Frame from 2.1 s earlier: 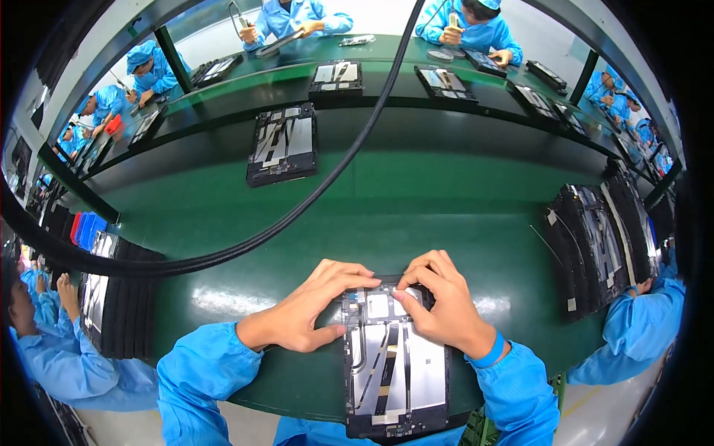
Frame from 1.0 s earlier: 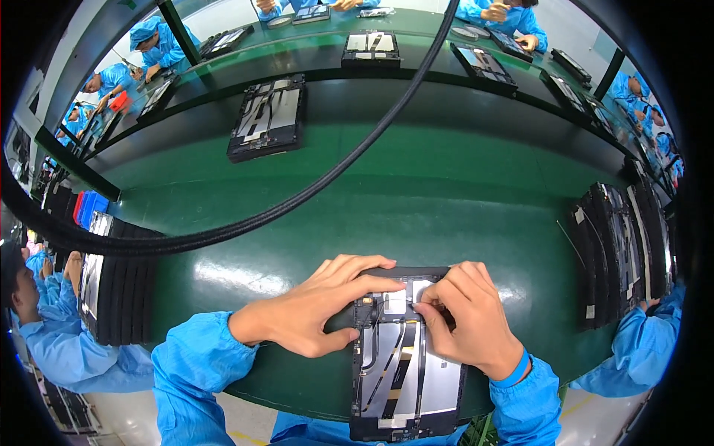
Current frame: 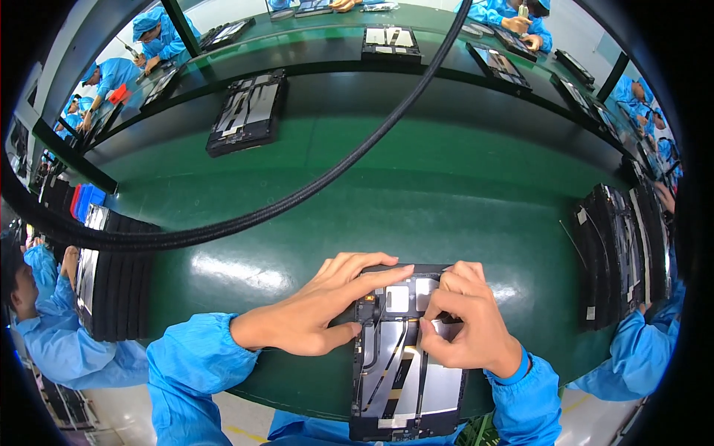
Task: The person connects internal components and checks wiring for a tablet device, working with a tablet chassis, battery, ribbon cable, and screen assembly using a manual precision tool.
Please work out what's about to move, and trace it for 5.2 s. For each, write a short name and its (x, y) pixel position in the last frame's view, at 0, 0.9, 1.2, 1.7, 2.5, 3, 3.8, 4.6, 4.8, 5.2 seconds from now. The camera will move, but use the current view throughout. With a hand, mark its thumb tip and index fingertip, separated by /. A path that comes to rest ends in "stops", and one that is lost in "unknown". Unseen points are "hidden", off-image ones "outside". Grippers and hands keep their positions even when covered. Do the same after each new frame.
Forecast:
left hand: (349, 331)/(409, 273) (361, 372)/(400, 369) (355, 397)/(383, 392) (336, 347)/(358, 329) (363, 365)/(354, 329) (364, 354)/(365, 329) (425, 382)/(440, 348) (426, 379)/(426, 352) (426, 375)/(422, 351) (423, 370)/(423, 347)
right hand: (430, 327)/(438, 324) (424, 320)/(435, 319) (429, 330)/(439, 329) (437, 345)/(446, 343) (435, 350)/(447, 348) (449, 338)/(457, 336) (461, 323)/(477, 317) (452, 310)/(461, 305) (437, 300)/(441, 294) (425, 301)/(429, 288)

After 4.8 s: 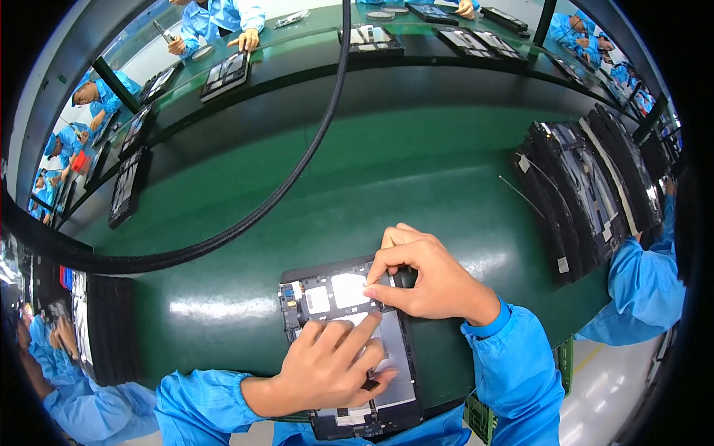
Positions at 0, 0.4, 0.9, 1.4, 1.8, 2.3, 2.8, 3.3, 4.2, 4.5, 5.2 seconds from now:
open tablet chassis with wiring: (350, 346) (347, 343) (344, 344) (341, 344) (337, 346) (307, 353) (316, 350) (315, 350) (322, 351) stops
left hand: (386, 369)/(371, 347) (381, 364)/(371, 342) (387, 370)/(364, 347) (393, 371)/(364, 349) (373, 357)/(362, 331) (301, 417)/(306, 411) (307, 424)/(307, 414) (310, 424)/(311, 412) (297, 397)/(299, 383) (296, 394)/(299, 380) (297, 385)/(298, 372)
right hand: (372, 293)/(374, 287) (360, 297)/(361, 284) (394, 307)/(374, 260) (394, 313)/(377, 266) (394, 307)/(378, 265) (353, 356)/(325, 344) (342, 385)/(340, 376) (334, 364)/(328, 359) (337, 360)/(326, 353) (340, 363)/(319, 356) (314, 337)/(305, 336)

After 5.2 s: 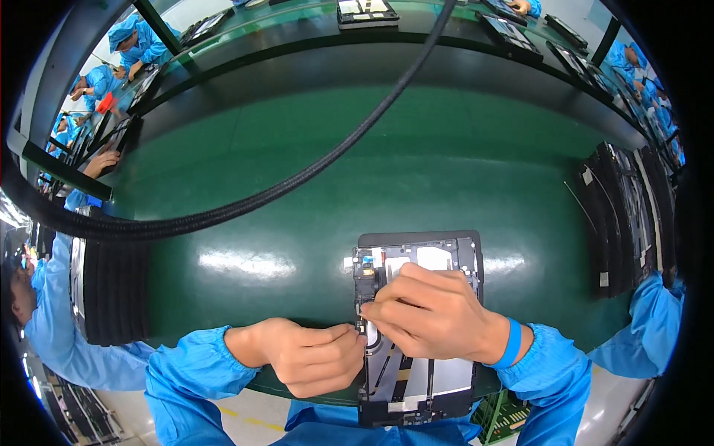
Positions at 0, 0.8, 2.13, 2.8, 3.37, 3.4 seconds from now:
open tablet chassis with wiring: (418, 330) (424, 332) (423, 334) (418, 249) (310, 89) (310, 89)
left hand: (346, 364)/(349, 350) (352, 350)/(352, 339) (337, 329)/(352, 316) (375, 342)/(399, 338) (303, 192)/(324, 160) (305, 196)/(327, 163)
right hand: (378, 314)/(371, 312) (372, 313)/(372, 309) (377, 289)/(364, 274) (601, 258)/(613, 242) (615, 258)/(633, 225) (618, 256)/(635, 220)

